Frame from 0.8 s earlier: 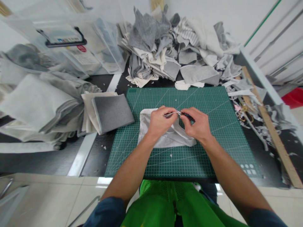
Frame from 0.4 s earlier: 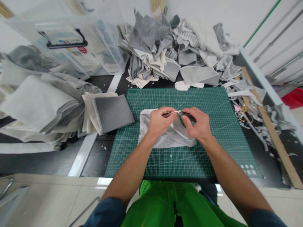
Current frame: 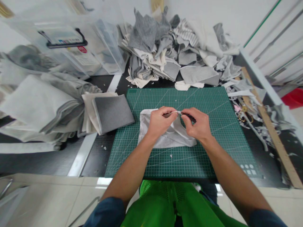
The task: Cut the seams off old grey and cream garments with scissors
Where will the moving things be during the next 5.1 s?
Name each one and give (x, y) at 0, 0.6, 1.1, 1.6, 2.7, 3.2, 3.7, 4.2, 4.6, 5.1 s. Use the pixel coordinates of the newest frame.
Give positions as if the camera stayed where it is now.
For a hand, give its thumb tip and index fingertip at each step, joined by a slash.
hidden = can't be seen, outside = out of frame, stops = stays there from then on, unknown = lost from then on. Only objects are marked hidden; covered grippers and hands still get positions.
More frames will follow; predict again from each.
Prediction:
small black thread snips: (187, 115) (186, 115) (187, 116) (187, 116) (188, 116) (192, 116) (195, 111) (195, 111) (189, 115) (189, 120)
left hand: (176, 114)/(177, 112) (176, 113)/(177, 112) (177, 114)/(178, 113) (176, 114)/(178, 113) (177, 114)/(178, 112) (177, 113)/(177, 112) (174, 118)/(177, 120) (167, 130)/(170, 129) (179, 119)/(178, 115) (180, 117)/(176, 111)
right hand: (183, 117)/(181, 116) (182, 117)/(181, 115) (182, 118)/(180, 116) (182, 118)/(180, 116) (183, 116)/(181, 115) (180, 117)/(182, 109) (188, 109)/(187, 108) (188, 109)/(187, 109) (182, 115)/(183, 120) (181, 121)/(179, 123)

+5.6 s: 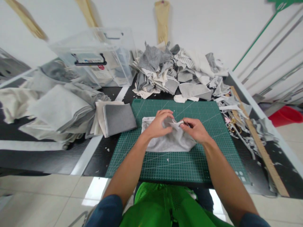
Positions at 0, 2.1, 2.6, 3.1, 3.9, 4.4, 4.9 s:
light grey fabric piece: (170, 139) (170, 134) (177, 129) (174, 125) (120, 121) (114, 131) (94, 134)
small black thread snips: (187, 124) (181, 120) (185, 118) (190, 117) (134, 115) (125, 123) (127, 120)
stack of folded dark grey and cream cloths: (115, 119) (115, 119) (115, 119) (115, 119) (115, 119) (108, 117) (93, 124)
left hand: (172, 128)/(175, 120) (173, 117)/(171, 121) (167, 115)/(168, 117) (168, 120)/(166, 115) (106, 121)/(94, 123) (101, 129)/(96, 124) (112, 129)/(111, 121)
right hand: (180, 126)/(181, 129) (173, 120)/(171, 121) unknown

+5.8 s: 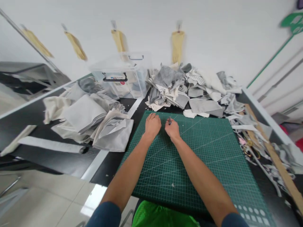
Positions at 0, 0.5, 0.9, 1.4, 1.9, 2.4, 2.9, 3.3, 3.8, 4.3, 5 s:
small black thread snips: (169, 122) (181, 125) (191, 127) (205, 131) (198, 138) (197, 137) (204, 135) (200, 136) (198, 138) (198, 134) (206, 131)
cream fabric piece: (193, 114) (193, 115) (193, 116) (186, 128) (176, 138) (186, 140) (184, 141) (183, 145) (182, 149) (182, 153) (183, 150)
left hand: (159, 119)/(160, 118) (190, 117)/(191, 117) (189, 120)/(191, 115) (178, 126)/(180, 124) (168, 120)/(175, 123) (182, 136)/(184, 131) (174, 129)/(174, 128) (175, 135)/(170, 135) (172, 131)/(173, 127) (175, 132)/(173, 133) (171, 129)/(173, 127)

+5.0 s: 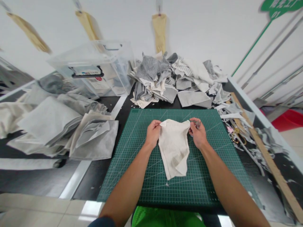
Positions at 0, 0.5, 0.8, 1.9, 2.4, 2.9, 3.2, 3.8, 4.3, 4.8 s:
small black thread snips: (196, 125) (195, 126) (197, 125) (200, 125) (189, 131) (184, 132) (186, 133) (182, 134) (180, 136) (181, 137)
cream fabric piece: (174, 147) (173, 147) (174, 145) (175, 144) (173, 156) (172, 157) (173, 158) (171, 158) stops
left hand: (160, 127)/(162, 125) (163, 126)/(160, 126) (158, 121)/(159, 126) (158, 122)/(158, 124) (177, 132)/(178, 126) (173, 129)/(173, 132) (173, 132)/(172, 134) (172, 132)/(171, 133) (173, 134)/(166, 128) (174, 136)/(168, 128)
right hand: (190, 123)/(190, 122) (186, 124)/(189, 122) (190, 121)/(190, 122) (191, 120)/(191, 124) (180, 128)/(179, 131) (175, 130)/(176, 132) (180, 133)/(180, 129) (178, 137)/(177, 128) (177, 137)/(175, 132) (177, 138)/(175, 134)

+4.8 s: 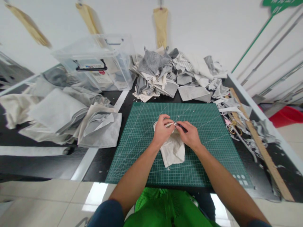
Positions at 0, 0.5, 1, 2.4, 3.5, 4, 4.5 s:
small black thread snips: (181, 127) (182, 128) (183, 128) (185, 127) (192, 121) (190, 129) (192, 129)
cream fabric piece: (172, 147) (173, 150) (173, 150) (172, 146) (180, 134) (174, 138) (176, 139)
left hand: (175, 125)/(169, 118) (176, 127)/(170, 119) (177, 127)/(170, 120) (174, 117)/(171, 114) (171, 123)/(176, 115) (176, 123)/(173, 127) (179, 128)/(176, 129)
right hand: (177, 127)/(175, 124) (178, 129)/(176, 126) (179, 128)/(177, 126) (178, 129)/(181, 126) (186, 125)/(185, 123) (184, 134)/(183, 126) (186, 131)/(184, 128)

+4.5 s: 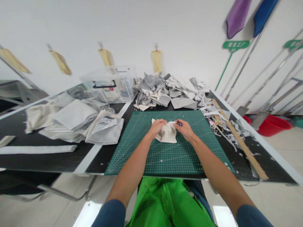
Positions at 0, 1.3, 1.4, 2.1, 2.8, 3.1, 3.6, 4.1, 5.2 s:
left hand: (168, 123)/(166, 125) (171, 123)/(170, 124) (170, 122)/(169, 123) (170, 124)/(170, 124) (170, 124)/(171, 125) (171, 124)/(171, 125) (169, 121)/(168, 122) (159, 116)/(159, 118) (171, 128)/(173, 125)
right hand: (173, 125)/(173, 124) (173, 124)/(173, 122) (173, 125)/(172, 122) (171, 127)/(168, 124) (171, 126)/(168, 125) (171, 126)/(169, 125) (169, 129)/(170, 127) (173, 126)/(174, 127) (173, 127)/(172, 121)

